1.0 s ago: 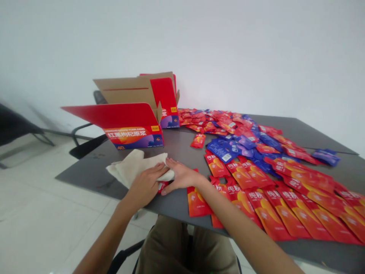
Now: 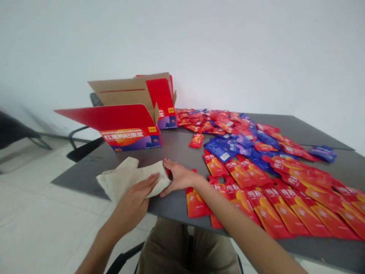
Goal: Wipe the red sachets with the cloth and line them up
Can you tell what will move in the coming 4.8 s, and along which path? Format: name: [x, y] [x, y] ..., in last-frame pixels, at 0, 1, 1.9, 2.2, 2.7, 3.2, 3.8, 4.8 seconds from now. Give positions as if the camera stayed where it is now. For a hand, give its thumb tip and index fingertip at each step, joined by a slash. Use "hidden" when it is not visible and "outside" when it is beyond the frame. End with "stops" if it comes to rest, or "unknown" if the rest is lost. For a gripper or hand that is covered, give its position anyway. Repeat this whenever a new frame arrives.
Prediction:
white cloth: [130, 178] [134, 170] [136, 168] [132, 174] [137, 168] [134, 172] [131, 173] [113, 168]
red sachet: [168, 174] [161, 185] [163, 184] [160, 188] [164, 184] [163, 185] [162, 186] hidden
left hand: [148, 189]/[164, 173] [153, 184]/[168, 169] [154, 181]/[169, 168] [151, 187]/[165, 172] [153, 184]/[167, 170] [153, 186]/[166, 172] [149, 189]/[163, 173] [135, 175]/[147, 163]

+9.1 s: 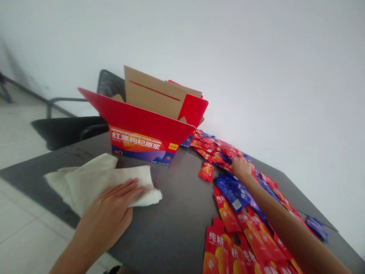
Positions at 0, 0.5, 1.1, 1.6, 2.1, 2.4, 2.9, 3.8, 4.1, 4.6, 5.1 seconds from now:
white cloth: [100, 185] [103, 184] [103, 184] [104, 184] [108, 186] [136, 198] [146, 192] [144, 193] [138, 200] [142, 195] [143, 196]
red sachet: [232, 155] [231, 154] [182, 209] [182, 210] [178, 208] [173, 217] [174, 224] [176, 225] [174, 226] [179, 229] [182, 226]
left hand: [126, 207]/[145, 188] [126, 204]/[146, 187] [127, 203]/[146, 187] [126, 204]/[146, 187] [127, 205]/[148, 189] [155, 216]/[171, 200] [171, 211]/[188, 203] [168, 214]/[181, 202] [165, 221]/[179, 205] [167, 213]/[180, 200] [169, 219]/[184, 205]
right hand: [233, 162]/[232, 162] [238, 160]/[236, 159] [193, 224]/[182, 216] [197, 226]/[183, 220] [181, 214]/[187, 188] [171, 231]/[174, 202] [172, 234]/[172, 195] [172, 248]/[166, 206] [173, 247]/[168, 205] [175, 256]/[167, 210] [177, 254]/[168, 211]

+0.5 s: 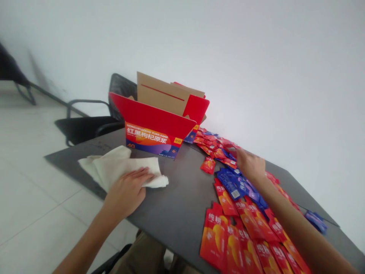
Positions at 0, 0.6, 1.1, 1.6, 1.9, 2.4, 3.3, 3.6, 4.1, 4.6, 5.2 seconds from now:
white cloth: [121, 170] [121, 169] [122, 170] [125, 171] [148, 181] [156, 177] [154, 178] [150, 183] [152, 180] [153, 180] [145, 195]
red sachet: [230, 149] [185, 192] [185, 193] [182, 194] [178, 199] [179, 204] [181, 205] [179, 206] [182, 207] [185, 205] [187, 185]
left hand: [140, 186]/[155, 174] [140, 186]/[155, 174] [139, 186]/[155, 174] [140, 186]/[156, 176] [163, 195]/[176, 185] [176, 194]/[191, 189] [173, 196]/[185, 189] [171, 201]/[183, 191] [173, 196]/[184, 187] [174, 200]/[187, 191] [169, 211]/[183, 198]
right hand: [237, 154]/[236, 153] [195, 204]/[185, 197] [198, 206]/[186, 202] [184, 198]/[190, 178] [176, 208]/[179, 188] [177, 211]/[177, 182] [177, 221]/[172, 190] [178, 221]/[173, 189] [180, 225]/[173, 192] [181, 225]/[174, 192] [181, 225]/[176, 185]

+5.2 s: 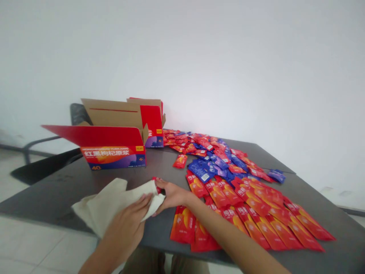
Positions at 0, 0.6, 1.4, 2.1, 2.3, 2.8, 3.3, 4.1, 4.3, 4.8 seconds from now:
white cloth: [114, 205] [119, 195] [115, 203] [120, 198] [117, 199] [120, 194] [122, 191] [122, 192] [118, 201] [113, 207]
red sachet: [156, 183] [153, 203] [159, 183] [159, 182] [152, 207] [153, 203] [155, 202] [155, 202] [159, 186] [156, 186]
left hand: [142, 212]/[157, 196] [145, 203]/[159, 190] [143, 211]/[157, 195] [144, 208]/[159, 193] [144, 208]/[158, 193] [146, 203]/[160, 191] [146, 202]/[161, 190] [148, 202]/[162, 189] [143, 210]/[158, 195] [142, 214]/[157, 198]

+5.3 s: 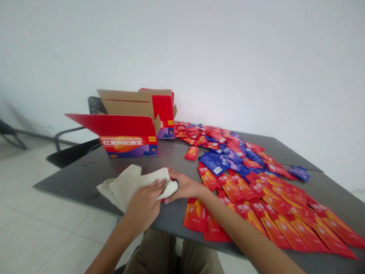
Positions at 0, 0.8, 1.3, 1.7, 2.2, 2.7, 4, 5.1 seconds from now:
white cloth: [134, 187] [132, 192] [136, 185] [134, 186] [138, 180] [138, 180] [135, 180] [100, 185]
red sachet: [164, 199] [167, 174] [166, 197] [168, 194] [169, 192] [168, 192] [164, 195] [170, 174]
left hand: [157, 197]/[169, 185] [158, 200]/[171, 186] [159, 196]/[171, 185] [158, 197]/[170, 185] [161, 193]/[172, 184] [161, 192]/[173, 185] [156, 189]/[168, 179] [129, 189]/[139, 178]
right hand: [165, 207]/[158, 179] [166, 207]/[159, 180] [165, 206]/[159, 179] [165, 207]/[159, 179] [165, 204]/[160, 178] [164, 204]/[160, 177] [166, 205]/[163, 173] [167, 185]/[164, 176]

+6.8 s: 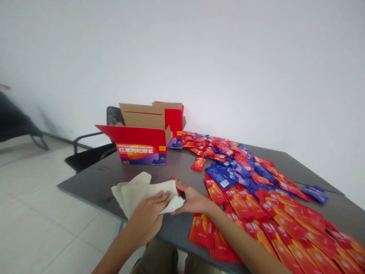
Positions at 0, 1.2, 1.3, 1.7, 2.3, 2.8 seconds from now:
white cloth: [144, 196] [147, 196] [147, 196] [146, 195] [148, 190] [148, 187]
red sachet: [176, 186] [170, 214] [171, 214] [178, 191] [172, 209] [173, 206]
left hand: [159, 211]/[174, 198] [159, 214]/[175, 200] [158, 216]/[174, 201] [158, 213]/[174, 200] [166, 208]/[179, 198] [166, 205]/[179, 197]

